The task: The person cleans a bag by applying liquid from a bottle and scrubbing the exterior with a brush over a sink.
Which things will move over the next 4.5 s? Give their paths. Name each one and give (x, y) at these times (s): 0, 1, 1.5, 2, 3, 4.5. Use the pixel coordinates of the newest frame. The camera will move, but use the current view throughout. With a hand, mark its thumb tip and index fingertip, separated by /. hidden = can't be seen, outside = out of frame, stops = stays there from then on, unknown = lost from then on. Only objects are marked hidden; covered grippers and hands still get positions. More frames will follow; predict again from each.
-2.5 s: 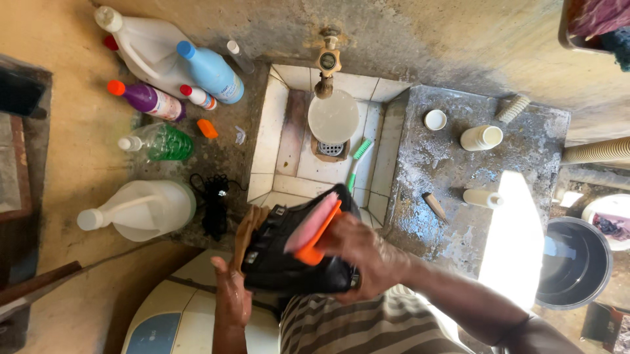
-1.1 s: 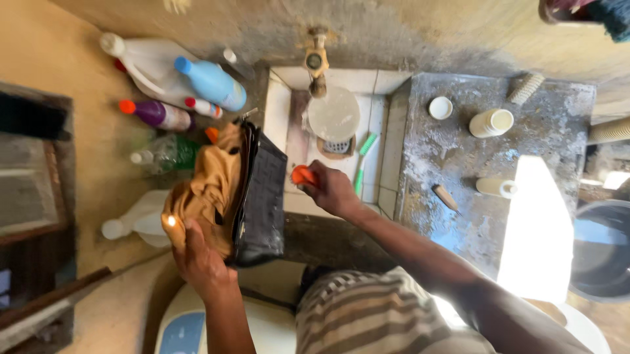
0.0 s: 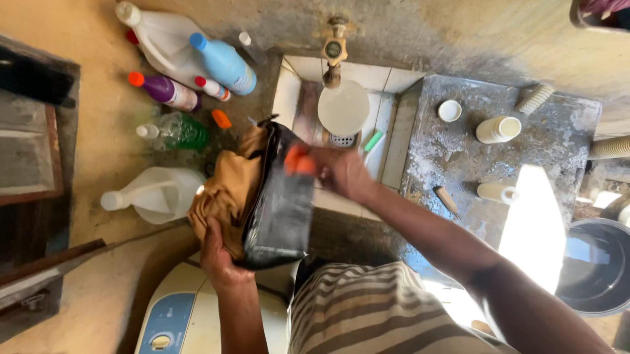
black bag with tan lining: (254, 197) (314, 210) (330, 230) (331, 217) (316, 231) (345, 212)
orange scrub brush with pink bristles: (300, 162) (347, 154) (367, 150) stops
left hand: (208, 229)/(204, 204) (286, 264)/(260, 236) (385, 268)/(349, 206) (326, 245)/(314, 201) (295, 229)/(307, 223) (324, 237)/(310, 190)
right hand: (310, 168)/(307, 155) (300, 186)/(287, 178) (313, 246)/(309, 220) (334, 205)/(342, 194) (333, 209)/(324, 217) (366, 226)/(371, 215)

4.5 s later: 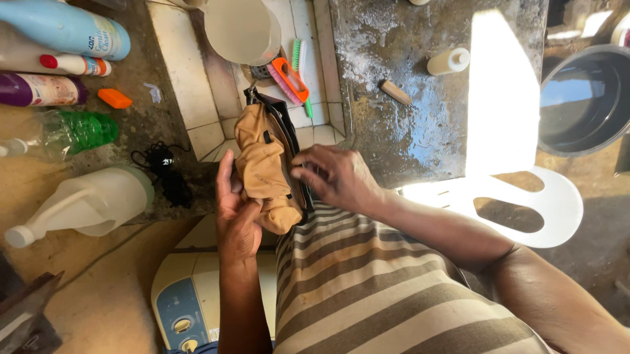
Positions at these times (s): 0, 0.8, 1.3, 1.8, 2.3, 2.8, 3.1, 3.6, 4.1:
black bag with tan lining: (272, 165) (279, 166) (282, 163) (282, 163) (285, 162) (281, 162) (283, 164) (275, 163) (271, 163)
left hand: (261, 198)/(231, 154) (250, 197)/(251, 163) (266, 175)/(264, 170) (269, 180)/(266, 177) (265, 169)/(272, 164) (266, 173)/(269, 167) (270, 173)/(271, 163) (258, 175)/(261, 169) (256, 178)/(249, 177)
right hand: (294, 174)/(300, 158) (294, 168)/(303, 176) (298, 160)/(307, 172) (294, 164)/(302, 175) (297, 169)/(303, 167) (291, 171)/(297, 170) (293, 167)/(296, 163) (285, 175)/(291, 171) (281, 172)/(287, 167)

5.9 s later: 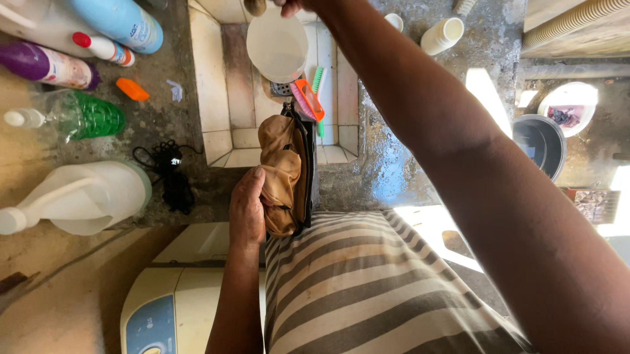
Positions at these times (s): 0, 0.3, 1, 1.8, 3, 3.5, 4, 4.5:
black bag with tan lining: (285, 172) (276, 180) (305, 179) (304, 183) (320, 182) stops
small white squeeze bottle: (442, 102) (442, 102) (450, 86) (346, 168) (343, 190) stops
left hand: (257, 172)/(269, 186) (243, 180)/(254, 191) (257, 163)/(273, 163) (265, 155)/(276, 164) (282, 151)/(305, 134) (282, 152)/(309, 133) (283, 151)/(312, 135) (289, 148)/(313, 135)

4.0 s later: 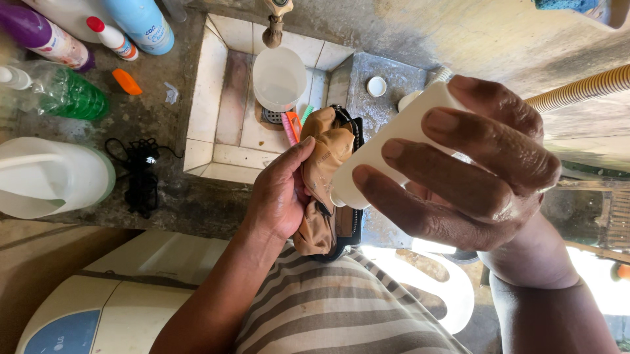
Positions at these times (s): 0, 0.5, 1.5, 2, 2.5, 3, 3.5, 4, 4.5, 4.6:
black bag with tan lining: (328, 181) (327, 181) (257, 198) (255, 195) (246, 190) (249, 196) (259, 189) (265, 211) (267, 220) (277, 193)
orange scrub brush with pink bristles: (291, 126) (291, 126) (291, 126) (301, 126) (284, 103) (279, 70) (239, 202) (250, 190) (248, 178) (233, 209)
small white squeeze bottle: (394, 147) (392, 148) (408, 174) stops
left hand: (303, 141)/(326, 136) (305, 142)/(324, 139) (203, 178)/(225, 171) (213, 182)/(219, 190) (207, 176)/(224, 177) (218, 170)/(242, 167) (231, 170)/(254, 168) (250, 180)/(268, 173) (253, 185)/(272, 182) (253, 182)/(273, 179)
right hand: (369, 188)/(347, 182) (366, 188)/(347, 183) (400, 191)/(405, 195) (301, 143)/(303, 112) (292, 103)/(286, 94) (278, 71)/(284, 62) (251, 205)/(248, 186) (244, 212)/(241, 196) (243, 222)/(240, 199) (245, 225)/(230, 198)

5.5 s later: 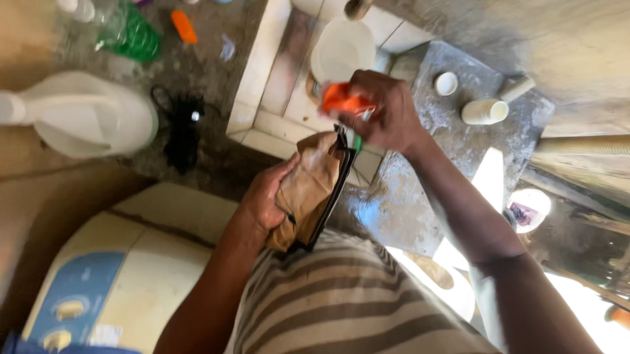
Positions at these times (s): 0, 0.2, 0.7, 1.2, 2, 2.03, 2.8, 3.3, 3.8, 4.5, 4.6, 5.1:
black bag with tan lining: (310, 190) (316, 175) (320, 171) (316, 186) (304, 192) (304, 192) (307, 187) (325, 163) (317, 160) (305, 185) (308, 182) (301, 185)
orange scrub brush with pink bristles: (345, 101) (290, 210) (296, 196) (369, 111) (337, 118) (334, 120) (345, 103) (318, 189) (321, 190) (342, 146) (346, 145) (356, 137)
left hand: (294, 153)/(314, 157) (293, 149)/(319, 154) (297, 148)/(321, 142) (300, 145)/(323, 150) (286, 146)/(308, 147) (286, 146)/(308, 146) (290, 144)/(310, 144) (302, 140)/(331, 150) (292, 136)/(317, 141) (292, 144)/(315, 141) (293, 142)/(317, 140) (269, 130)/(310, 142)
right hand: (327, 122)/(332, 104) (284, 215)/(275, 195) (306, 203)/(291, 191) (328, 140)/(335, 133) (298, 185)/(317, 129) (297, 187)/(315, 129) (295, 154)/(315, 121) (301, 207)/(297, 189) (307, 202)/(305, 200) (297, 186)/(295, 170) (300, 189)/(306, 168) (318, 164)/(310, 144)

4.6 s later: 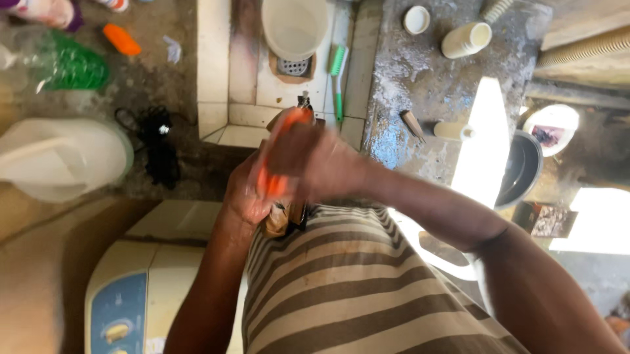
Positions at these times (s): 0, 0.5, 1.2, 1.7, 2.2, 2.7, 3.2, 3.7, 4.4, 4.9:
black bag with tan lining: (289, 182) (286, 186) (284, 187) (297, 186) (293, 166) (291, 188) (294, 180) (295, 165) (300, 185) (293, 189)
orange scrub brush with pink bristles: (282, 153) (282, 146) (282, 148) (308, 132) (280, 203) (302, 159) (292, 195) (288, 219) (290, 182) (303, 120)
left hand: (262, 148)/(289, 138) (239, 141)/(284, 140) (213, 153)/(279, 137) (282, 169)/(291, 176) (227, 156)/(276, 164) (263, 161)/(281, 156) (283, 173)/(292, 151) (278, 159)/(288, 138) (266, 181)/(299, 138) (275, 167)/(290, 150)
right hand: (273, 196)/(274, 174) (278, 170)/(271, 149) (276, 175)/(280, 159) (302, 155)/(301, 139) (284, 231)/(280, 205) (279, 194)/(283, 172) (285, 223)/(284, 193) (292, 235)/(288, 212) (298, 209)/(298, 196) (299, 150)/(301, 126)

